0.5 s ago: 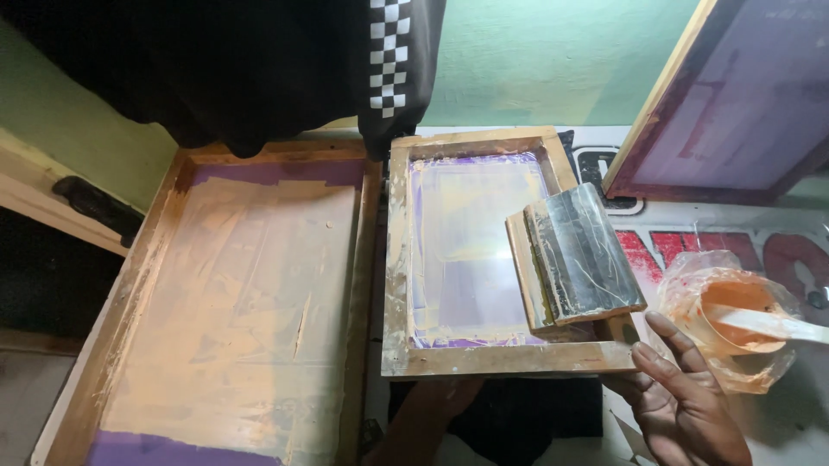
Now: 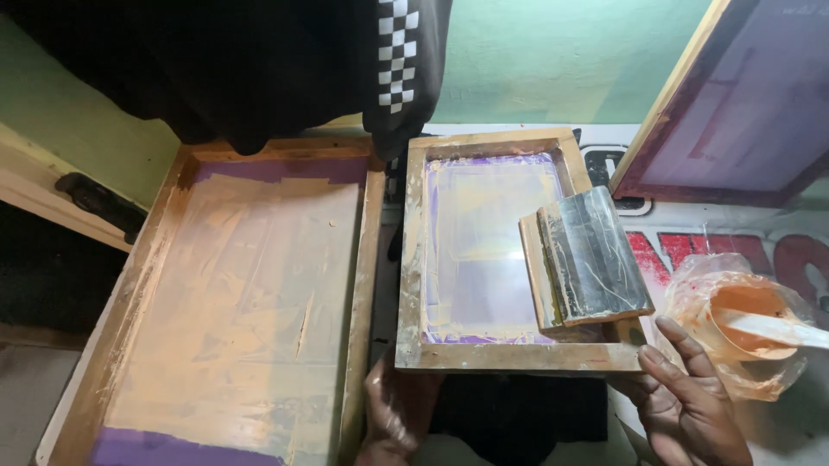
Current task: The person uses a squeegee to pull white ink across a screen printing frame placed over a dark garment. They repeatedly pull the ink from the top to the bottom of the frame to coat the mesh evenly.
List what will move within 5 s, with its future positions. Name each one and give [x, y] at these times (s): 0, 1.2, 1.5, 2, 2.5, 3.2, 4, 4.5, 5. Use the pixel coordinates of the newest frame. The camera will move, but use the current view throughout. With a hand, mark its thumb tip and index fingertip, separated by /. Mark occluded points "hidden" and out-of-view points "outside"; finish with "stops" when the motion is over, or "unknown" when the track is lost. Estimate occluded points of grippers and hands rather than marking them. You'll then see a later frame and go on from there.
small wooden screen printing frame: [505, 249] [504, 236] [503, 225] [498, 214] stops
metal-handled squeegee: [586, 260] [586, 260] [586, 260] [586, 260] [559, 229] [495, 156] [491, 139] [496, 229] [491, 180]
right hand: [649, 359]/[659, 320] [622, 331]/[633, 309] [618, 313]/[627, 294] [592, 304]/[601, 281] [567, 246]/[600, 223] [530, 182]/[513, 159] [513, 153]/[513, 151] [526, 245]/[529, 245] [520, 196]/[518, 194]

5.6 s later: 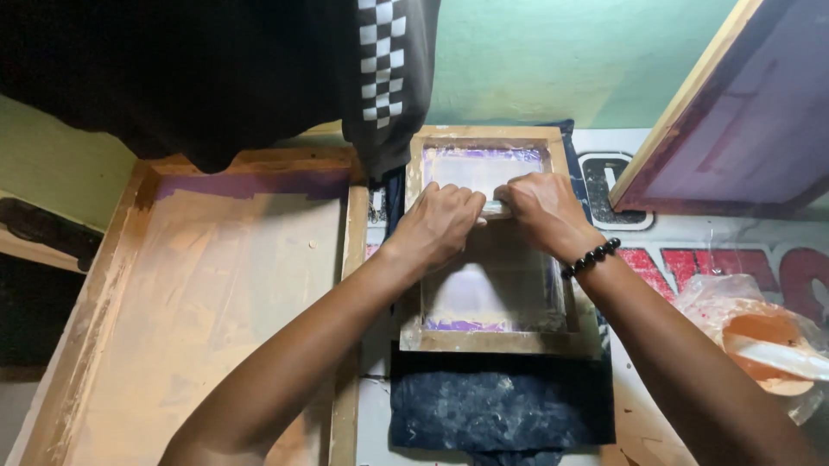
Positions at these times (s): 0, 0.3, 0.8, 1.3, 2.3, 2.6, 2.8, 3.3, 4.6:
metal-handled squeegee: [492, 212] [504, 273] [496, 237] [481, 182] [491, 251] [486, 163] [481, 165] [492, 300] [484, 228]
left hand: [471, 216]/[473, 214] [470, 266]/[478, 261] [470, 234]/[475, 230] [455, 179]/[464, 175] [451, 264]/[467, 248] [461, 169]/[469, 157] [458, 172]/[466, 161] [453, 304]/[469, 289] [462, 227]/[462, 222]
right hand: [503, 211]/[514, 212] [524, 269]/[527, 267] [520, 241]/[516, 232] [493, 169]/[512, 182] [513, 252]/[507, 239] [505, 184]/[511, 172] [494, 171]/[508, 171] [507, 282]/[523, 294] [501, 206]/[525, 237]

